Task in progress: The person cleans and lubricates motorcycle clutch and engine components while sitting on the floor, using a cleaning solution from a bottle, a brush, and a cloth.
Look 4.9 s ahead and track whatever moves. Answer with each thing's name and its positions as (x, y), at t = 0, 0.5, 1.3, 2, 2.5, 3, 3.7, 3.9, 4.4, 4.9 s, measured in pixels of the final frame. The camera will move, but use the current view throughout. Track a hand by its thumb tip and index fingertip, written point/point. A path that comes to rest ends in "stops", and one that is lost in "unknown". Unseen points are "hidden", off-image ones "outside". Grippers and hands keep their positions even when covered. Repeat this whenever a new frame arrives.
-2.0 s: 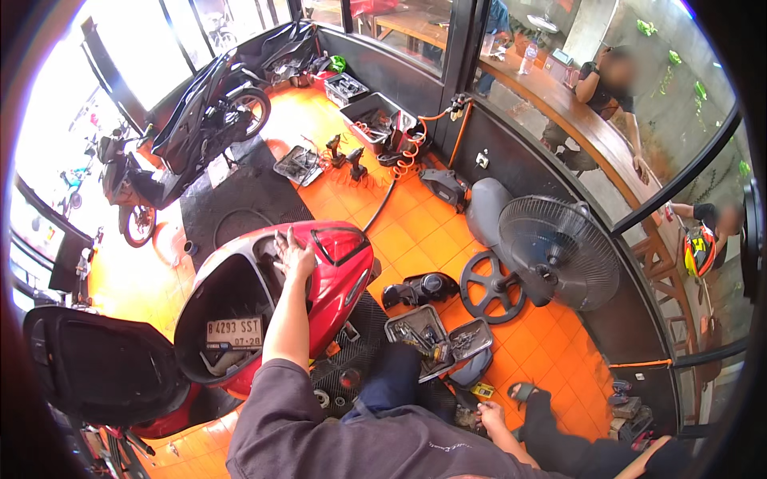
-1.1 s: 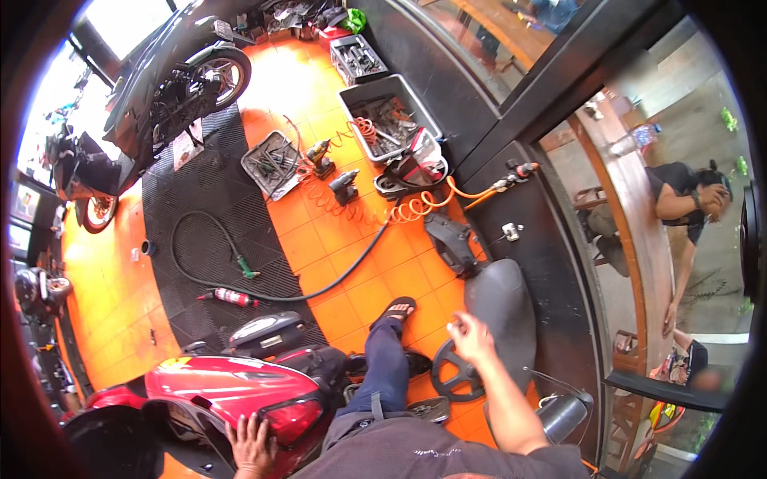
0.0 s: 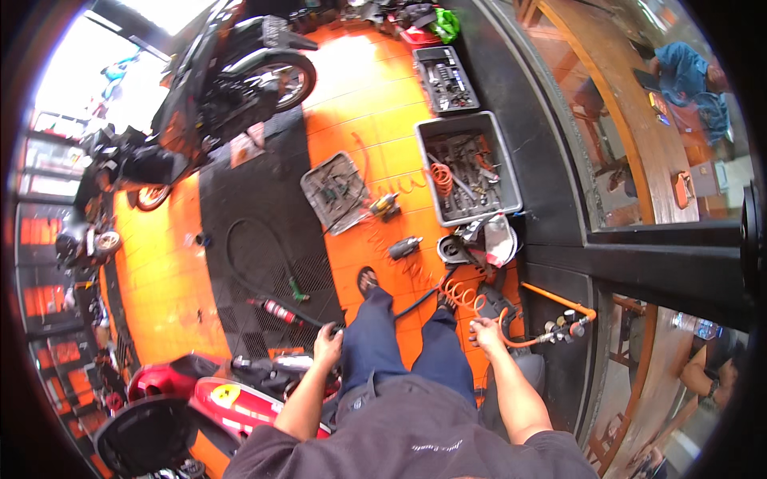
orange coiled air hose: (431, 281) (431, 281) (381, 206) (247, 245) (317, 313) (378, 328) outside outside outside outside
orange air blow gun: hidden (472, 162) (472, 162) (472, 162) (486, 174) (366, 272) (334, 478) outside outside outside
left hand: (341, 332)/(332, 323) (387, 256)/(391, 257) (388, 166)/(402, 182) (266, 232)/(272, 228) (304, 294)/(299, 289) (396, 338)/(395, 320) outside outside outside outside
right hand: (472, 322)/(472, 321) (456, 194)/(458, 202) (371, 207)/(374, 204) (508, 175)/(504, 159) (492, 177)/(498, 182) (359, 263)/(349, 273) outside outside outside outside

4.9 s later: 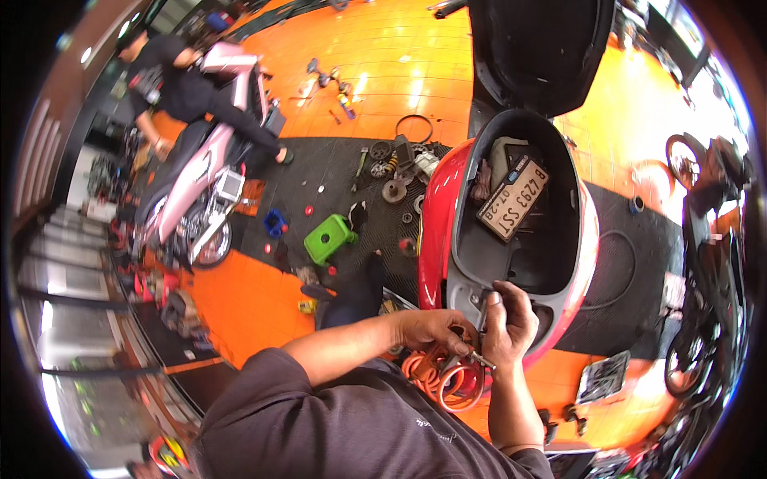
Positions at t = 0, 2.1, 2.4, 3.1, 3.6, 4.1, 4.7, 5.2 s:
orange coiled air hose: (441, 378) (376, 220) (384, 230) (395, 281) (405, 287) (433, 310) (428, 307) (427, 312)
orange air blow gun: (467, 351) (365, 196) (367, 206) (409, 297) (448, 304) (461, 294) (464, 280) (464, 282)
left hand: (466, 352)/(478, 354) (396, 198)/(387, 202) (392, 227)/(385, 229) (403, 252)/(415, 253) (406, 237)/(422, 233) (412, 213)/(425, 207) (415, 183)/(421, 178) (413, 190)/(421, 186)
right hand: (495, 295)/(497, 285) (350, 208)/(351, 224) (348, 212)/(344, 226) (411, 294)/(414, 302) (446, 294)/(446, 300) (454, 287)/(450, 290) (453, 283)/(451, 288) (450, 275)/(450, 282)

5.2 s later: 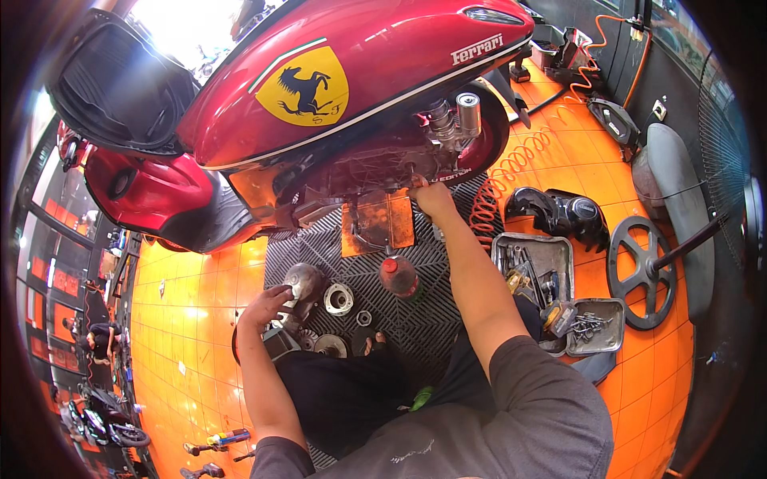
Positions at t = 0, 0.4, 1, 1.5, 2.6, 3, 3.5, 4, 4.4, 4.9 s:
orange coiled air hose: (485, 206) (483, 207) (486, 205) (481, 202) (487, 211) (496, 206) (502, 197) (501, 202) (496, 213) (494, 216)
orange air blow gun: (418, 181) (407, 177) (406, 176) (410, 179) (400, 194) (432, 182) (453, 178) (450, 187) (401, 193) (380, 200)
left hand: (290, 293)/(290, 290) (293, 293)/(294, 291) (291, 289)/(294, 289) (295, 287)/(298, 286) (299, 286)/(302, 286) (299, 284)/(301, 284) (297, 285)/(299, 284) (307, 282)/(309, 283) stops
right hand: (412, 190)/(426, 198) (398, 187)/(413, 189) (395, 184)/(407, 184) (401, 188)/(418, 188) (399, 196)/(413, 196) (426, 190)/(440, 193) (445, 183)/(458, 190) (440, 192)/(451, 203) (393, 202)/(407, 202) (378, 206)/(387, 203)

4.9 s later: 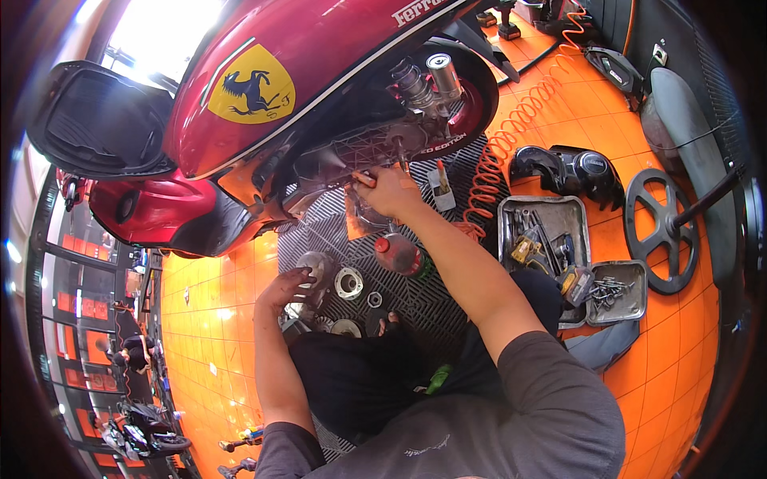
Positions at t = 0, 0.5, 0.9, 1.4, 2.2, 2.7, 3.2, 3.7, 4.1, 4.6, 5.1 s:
orange coiled air hose: (488, 180) (485, 182) (485, 179) (486, 174) (487, 173) (482, 177) (488, 175) (481, 178) (485, 174) (469, 178) (462, 178)
orange air blow gun: (364, 180) (367, 179) (405, 178) (392, 169) (425, 146) (430, 208) (427, 219) (402, 215) (405, 188) (393, 182) (385, 194)
left hand: (306, 271)/(310, 271) (306, 273)/(310, 273) (306, 270)/(310, 270) (305, 270)/(309, 271) (305, 269)/(310, 268) (309, 267)/(313, 267) (312, 267)/(317, 266) (313, 271)/(317, 269) (307, 276)/(312, 275) (296, 285)/(304, 284) (295, 286)/(303, 285)
right hand: (362, 186)/(374, 181) (361, 190)/(374, 184) (394, 187)/(410, 184) (385, 176)/(399, 171) (414, 156)/(432, 161) (421, 213)/(438, 213) (420, 225)/(434, 227) (397, 218)/(413, 221) (394, 197)/(409, 199) (387, 188)/(400, 189) (376, 205)/(394, 206)

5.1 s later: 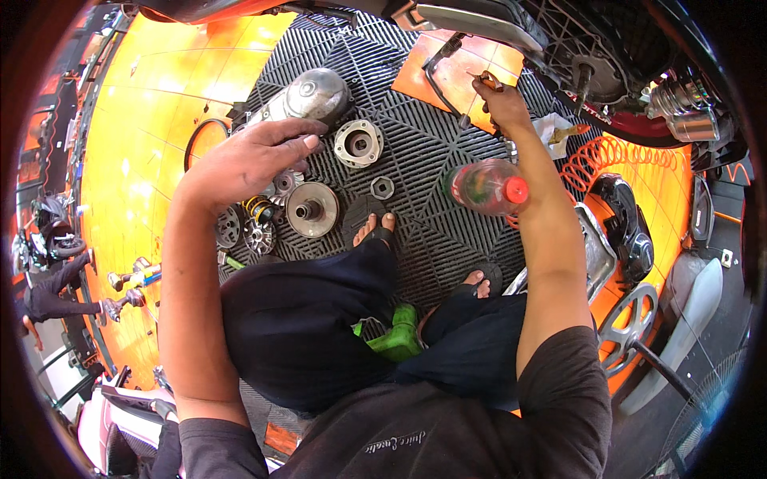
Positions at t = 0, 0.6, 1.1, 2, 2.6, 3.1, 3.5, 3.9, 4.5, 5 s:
orange air blow gun: (489, 83) (494, 72) (491, 80) (492, 112) (484, 72) (476, 59) (476, 63) (462, 71) (449, 83) (466, 91)
left hand: (310, 144)/(317, 138) (313, 143)/(321, 135) (326, 140)/(332, 136) (334, 140)/(337, 131) (343, 140)/(340, 133) (330, 143)/(333, 136) (329, 142)/(329, 138) (330, 141)/(330, 136) (334, 142)/(332, 134) (340, 139)/(338, 134)
right hand: (471, 85)/(483, 101) (484, 75)/(492, 72) (484, 84)/(490, 95) (489, 110)/(487, 123) (473, 77)/(478, 73) (475, 61)/(476, 58) (472, 61)/(478, 67) (452, 76)/(462, 87) (445, 89)/(455, 91) (456, 98)/(464, 104)

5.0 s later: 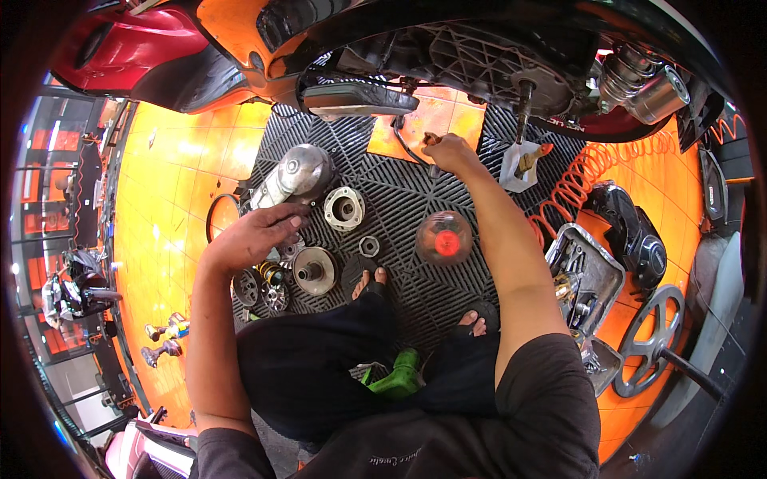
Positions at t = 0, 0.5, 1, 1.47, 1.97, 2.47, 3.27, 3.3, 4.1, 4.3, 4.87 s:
orange air blow gun: (431, 140) (457, 137) (455, 149) (457, 132) (443, 130) (426, 123) (402, 130) (402, 129) (442, 107) (436, 105) (422, 110)
left hand: (297, 223)/(304, 214) (295, 225)/(302, 216) (294, 226)/(300, 216) (296, 225)/(302, 216) (305, 222)/(310, 211) (311, 219)/(315, 210) (319, 218)/(321, 212) (318, 218)/(321, 212) (308, 218)/(314, 214) stops
right hand: (422, 150)/(434, 152) (447, 146)/(456, 150) (449, 156)/(457, 158) (445, 146)/(454, 146) (439, 133)/(447, 137) (419, 129)/(430, 135) (403, 136)/(414, 138) (402, 137)/(412, 138) (435, 116)/(440, 122) (432, 113)/(439, 116) (429, 119)/(432, 116)

